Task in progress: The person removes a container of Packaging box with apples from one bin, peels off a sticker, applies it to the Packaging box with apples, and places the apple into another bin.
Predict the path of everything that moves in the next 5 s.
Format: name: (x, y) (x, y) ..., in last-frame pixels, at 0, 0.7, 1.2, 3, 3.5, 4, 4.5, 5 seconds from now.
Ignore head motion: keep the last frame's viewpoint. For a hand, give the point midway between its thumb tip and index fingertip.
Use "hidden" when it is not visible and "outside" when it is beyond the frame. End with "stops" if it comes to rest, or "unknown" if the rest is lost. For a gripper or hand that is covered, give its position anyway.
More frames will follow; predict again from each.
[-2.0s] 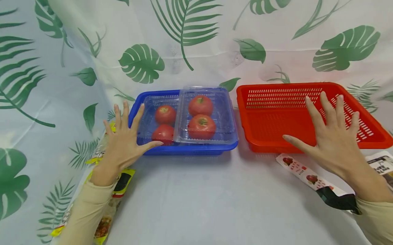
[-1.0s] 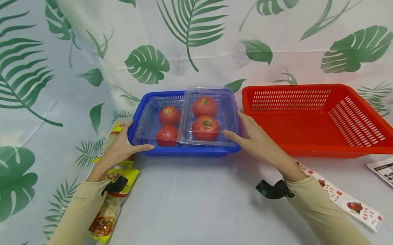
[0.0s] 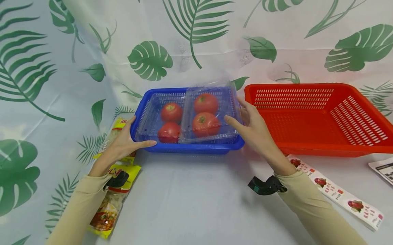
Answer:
clear plastic box with two red fruits: (210, 113) (209, 111) (209, 109) hidden (221, 202) (222, 194) (223, 188) (224, 187)

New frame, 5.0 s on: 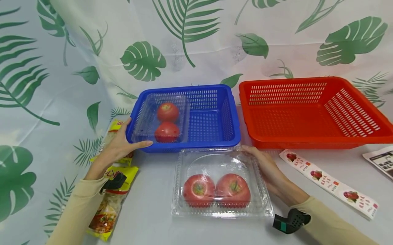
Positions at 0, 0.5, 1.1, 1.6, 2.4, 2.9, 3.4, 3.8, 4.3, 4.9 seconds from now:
white strip of apple labels: (330, 183) (330, 183) (330, 183) (330, 183) (325, 182) (328, 185) (330, 189) (317, 188) (258, 145) (231, 134)
apple sticker: (296, 160) (296, 160) (296, 160) (296, 160) (296, 160) (301, 160) (301, 161) (289, 155) (246, 116) (229, 102)
left hand: (147, 129) (161, 144) (191, 169) (192, 170) (192, 171) (192, 171) (192, 171) (192, 171) (188, 164) (226, 146)
right hand: (246, 147) (251, 148) (269, 157) unknown

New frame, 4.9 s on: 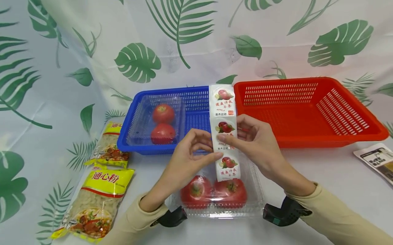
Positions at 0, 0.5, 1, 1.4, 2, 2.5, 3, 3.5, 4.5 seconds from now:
white strip of apple labels: (225, 133) (219, 146) (216, 147) (218, 154) (218, 163) (217, 167) (187, 172) (145, 191) (158, 198)
apple sticker: (223, 102) (220, 114) (216, 119) (223, 127) (217, 137) (219, 136) (220, 136) (227, 141) (230, 146)
left hand: (222, 146) (219, 145) (218, 139) (222, 142) (222, 143) (219, 149) (184, 162) (152, 178) (164, 180)
right hand: (229, 132) (233, 134) (242, 123) (229, 140) (228, 142) (229, 140) (237, 134) (246, 140) (247, 144)

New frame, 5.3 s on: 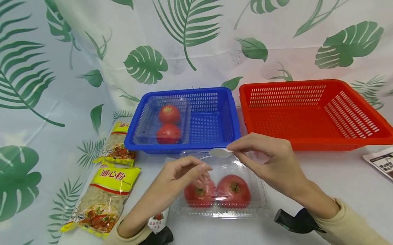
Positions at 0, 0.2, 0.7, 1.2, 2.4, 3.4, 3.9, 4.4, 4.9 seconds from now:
apple sticker: (220, 152) (220, 155) (215, 147) (220, 166) (218, 174) stops
left hand: (213, 167) (222, 162) (221, 155) (223, 168) (220, 176) (216, 166) (214, 162) (218, 174) (217, 188)
right hand: (239, 153) (234, 158) (229, 167) (228, 164) (222, 174) (220, 162) (222, 157) (231, 173) (232, 182)

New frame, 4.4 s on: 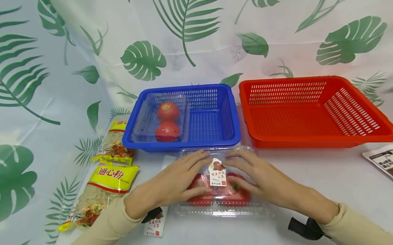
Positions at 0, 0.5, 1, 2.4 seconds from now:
clear plastic box with two red fruits: (222, 183) (222, 183) (222, 183) (227, 196)
apple sticker: (217, 173) (217, 173) (217, 173) (224, 193)
left hand: (218, 173) (217, 187) (215, 194) (196, 176)
right hand: (231, 172) (232, 181) (234, 193) (263, 160)

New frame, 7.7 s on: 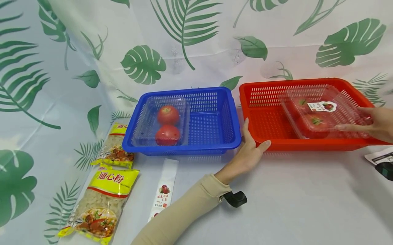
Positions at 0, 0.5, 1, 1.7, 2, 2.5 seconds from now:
left hand: (264, 128) (264, 128) (264, 137) (153, 130) (143, 131) (147, 132)

